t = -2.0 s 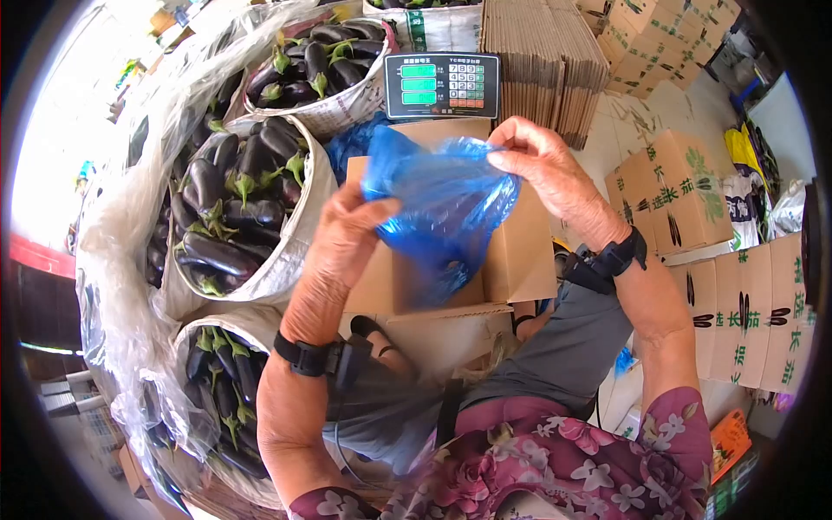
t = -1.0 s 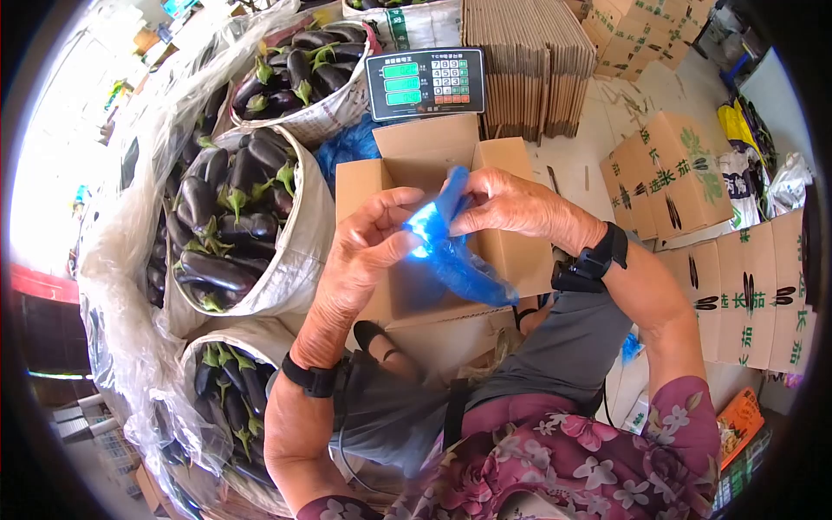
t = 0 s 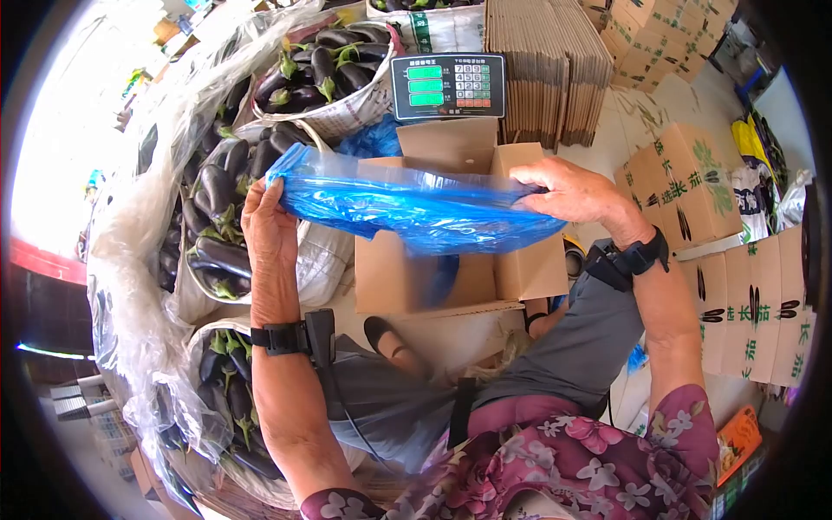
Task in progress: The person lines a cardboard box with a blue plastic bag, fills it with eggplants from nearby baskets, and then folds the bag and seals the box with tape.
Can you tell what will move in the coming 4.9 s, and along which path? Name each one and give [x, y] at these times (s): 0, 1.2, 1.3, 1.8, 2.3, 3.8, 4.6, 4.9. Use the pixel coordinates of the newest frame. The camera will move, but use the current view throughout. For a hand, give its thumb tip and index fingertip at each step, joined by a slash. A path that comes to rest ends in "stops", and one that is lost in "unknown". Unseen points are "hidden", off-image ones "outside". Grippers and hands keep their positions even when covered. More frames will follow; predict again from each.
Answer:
blue plastic bag: [416, 212] [438, 282] [442, 277] [460, 281] [459, 240] [448, 208] [446, 188] [455, 185]
left hand: [276, 179]/[276, 175] [388, 157]/[389, 141] [384, 158]/[388, 143] [466, 198]/[466, 199] [376, 162]/[387, 164] [254, 156]/[272, 154] [271, 173]/[282, 175] [317, 180]/[317, 182]
right hand: [519, 206]/[519, 192] [427, 204]/[413, 198] [433, 181]/[416, 167] [460, 174]/[451, 166] [511, 147]/[499, 135] [503, 177]/[503, 156] [506, 87]/[504, 93] [469, 68]/[467, 65]

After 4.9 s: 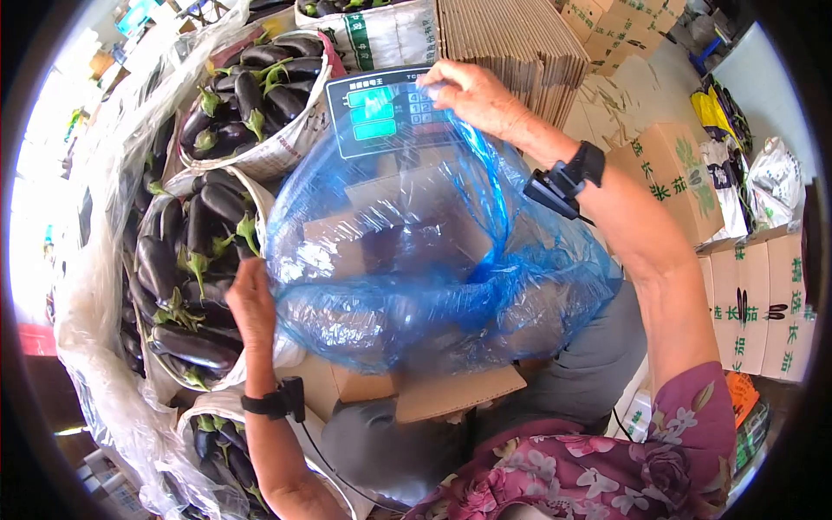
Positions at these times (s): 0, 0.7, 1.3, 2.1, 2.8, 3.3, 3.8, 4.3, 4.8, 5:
blue plastic bag: [429, 253] [421, 252] [433, 271] [431, 277] [461, 381] [443, 325] [442, 345] [429, 295] [411, 318] [409, 320]
left hand: [260, 265]/[262, 266] [304, 280]/[313, 277] [311, 315]/[318, 311] [242, 409]/[248, 397] [429, 447]/[430, 442] [456, 456]/[459, 444] [297, 402]/[291, 376] [354, 372]/[352, 338] [289, 365]/[268, 340] [382, 355]/[372, 311]
right hand: [431, 93]/[426, 88] [353, 133]/[341, 128] [457, 169]/[450, 170] [529, 311]/[512, 302] [615, 364]/[584, 331] [553, 396]/[549, 381] [496, 375]/[494, 357] [436, 359]/[427, 337] [435, 302]/[416, 298] [430, 315]/[411, 308]

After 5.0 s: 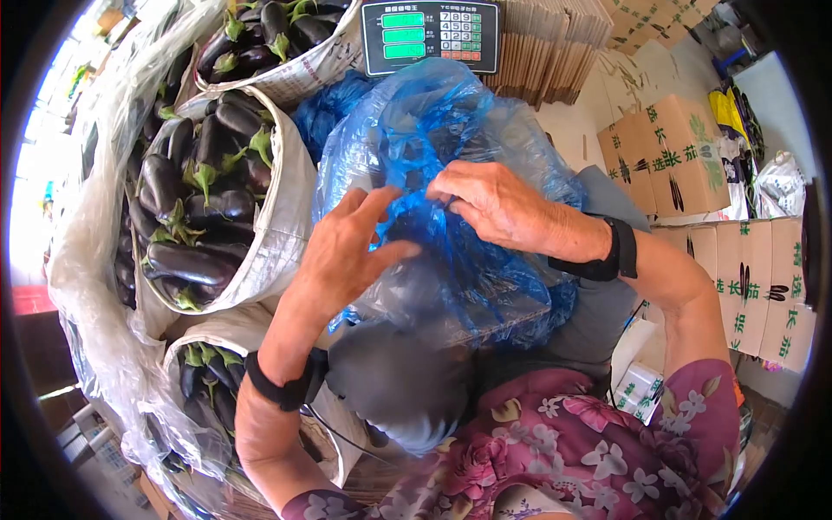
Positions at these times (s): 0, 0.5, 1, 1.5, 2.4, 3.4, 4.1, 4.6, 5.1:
blue plastic bag: [435, 208] [451, 201] [445, 203] [440, 206] [430, 205] [420, 184] [435, 212] [429, 214] [444, 191]
left hand: [402, 245]/[398, 193] [413, 214]/[410, 212] [350, 197]/[344, 197] [314, 289]/[316, 276] [302, 259]/[303, 244] [289, 192]/[298, 194] [331, 259]/[335, 248] [283, 300]/[284, 292] [350, 148]/[343, 124]
right hand: [457, 205]/[439, 194] [486, 218]/[472, 213] [525, 248]/[510, 235] [441, 244]/[439, 243] [437, 85]/[440, 81] [434, 37]/[439, 38] [443, 151]/[445, 145] [455, 269]/[447, 261] [478, 107]/[491, 77]

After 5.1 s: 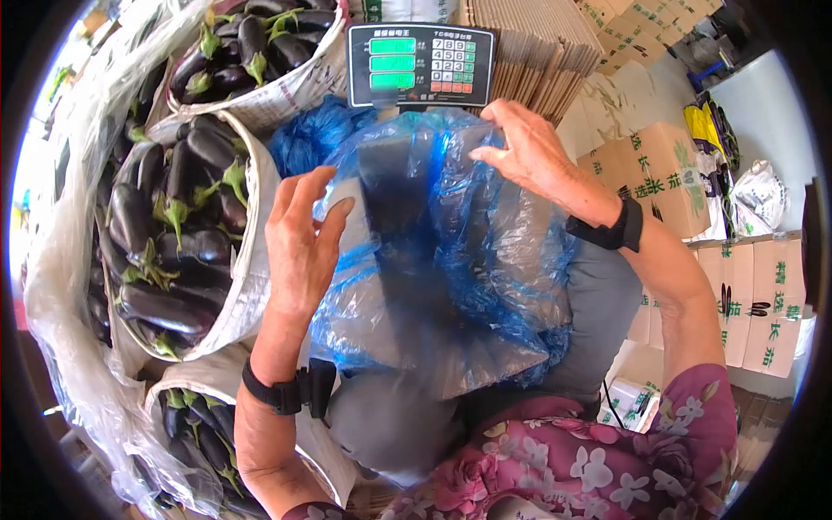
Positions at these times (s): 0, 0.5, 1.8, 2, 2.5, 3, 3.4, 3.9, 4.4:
blue plastic bag: [442, 247] [440, 240] [418, 260] [420, 258] [405, 282] [360, 364] [360, 364] [355, 365] [363, 359]
left hand: [341, 202]/[332, 175] [329, 160]/[330, 161] [353, 349]/[353, 329] [340, 358]/[337, 342] [381, 410]/[376, 402] [374, 457]/[363, 449] [397, 467]/[385, 461] [401, 429]/[385, 425] [326, 461]/[304, 455]
right hand: [476, 152]/[491, 119] [521, 122]/[521, 125] [447, 278]/[438, 259] [461, 292]/[450, 286] [453, 335]/[443, 329] [452, 421]/[446, 374] [515, 379]/[488, 333] [476, 397]/[469, 385] [486, 397]/[483, 387]

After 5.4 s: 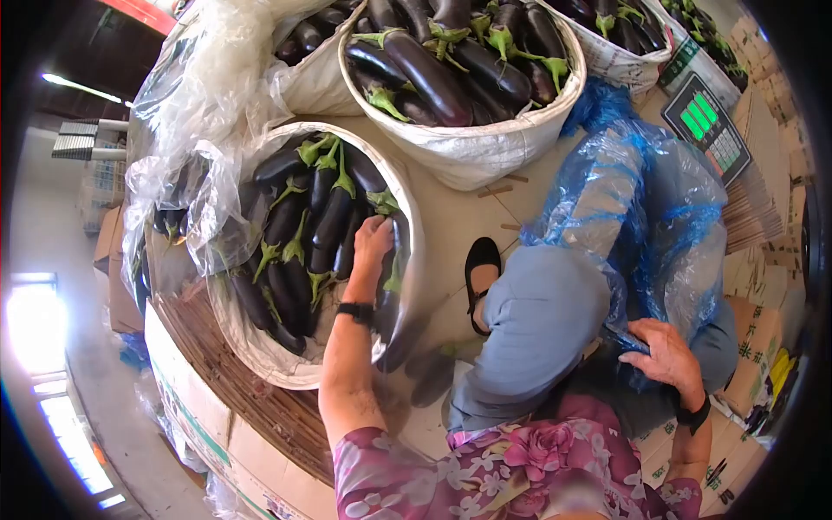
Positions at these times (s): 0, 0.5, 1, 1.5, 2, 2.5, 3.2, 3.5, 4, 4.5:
white sack basket of eggplants: [316, 253] [316, 253] [316, 253] [316, 253] [316, 258] [350, 254] [339, 248] stops
dark purple eggplant: [365, 174] [369, 189] [361, 208] [401, 175] stops
dark purple eggplant: [386, 309] [386, 309] [386, 309] [386, 309] [386, 309] [386, 309] [386, 309] [386, 309] [406, 305] [424, 301]
left hand: [389, 221]/[388, 219] [379, 232]/[385, 229] [375, 254]/[379, 248] [402, 311]/[407, 303] [399, 344]/[395, 343] [477, 301]/[463, 305] [362, 278]/[345, 282] [364, 281]/[357, 279] [434, 289]/[427, 274] [433, 264]/[429, 269]
right hand: [625, 361]/[631, 332] [620, 360]/[632, 334] [619, 361]/[634, 335] [618, 356]/[629, 332] [623, 352]/[631, 335] [623, 346]/[631, 332] [620, 350]/[626, 328] stops

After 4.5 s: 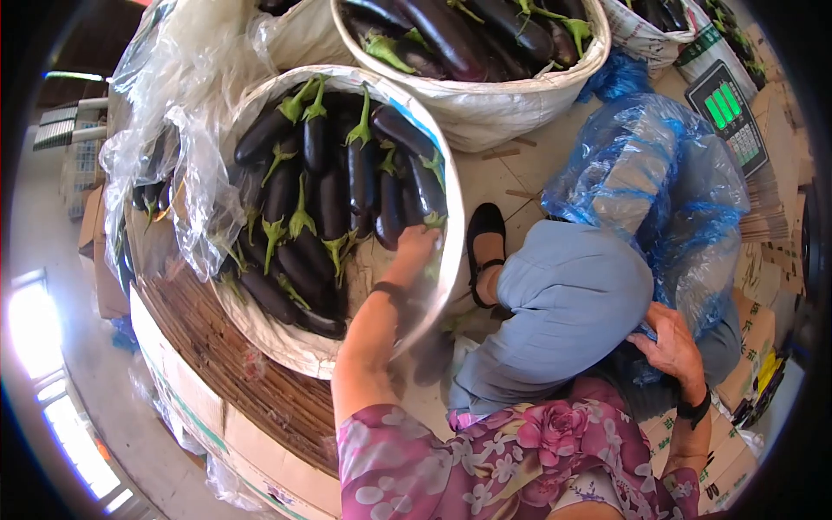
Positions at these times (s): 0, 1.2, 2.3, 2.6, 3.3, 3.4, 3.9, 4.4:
dark purple eggplant: [424, 270] [751, 248] [686, 253] [663, 206] hidden hidden hidden hidden
left hand: [435, 231]/[430, 236] [716, 359]/[701, 344] [495, 222]/[501, 220] [488, 222]/[494, 222] [445, 238]/[451, 234] [385, 220]/[391, 215] [367, 228]/[356, 232] [375, 222]/[393, 237]
right hand: [633, 339]/[639, 316] [765, 272]/[730, 241] [693, 245]/[683, 254] [655, 199]/[668, 213] [586, 225]/[599, 207] [588, 223]/[598, 206] [623, 236]/[619, 227] [640, 254]/[642, 246]

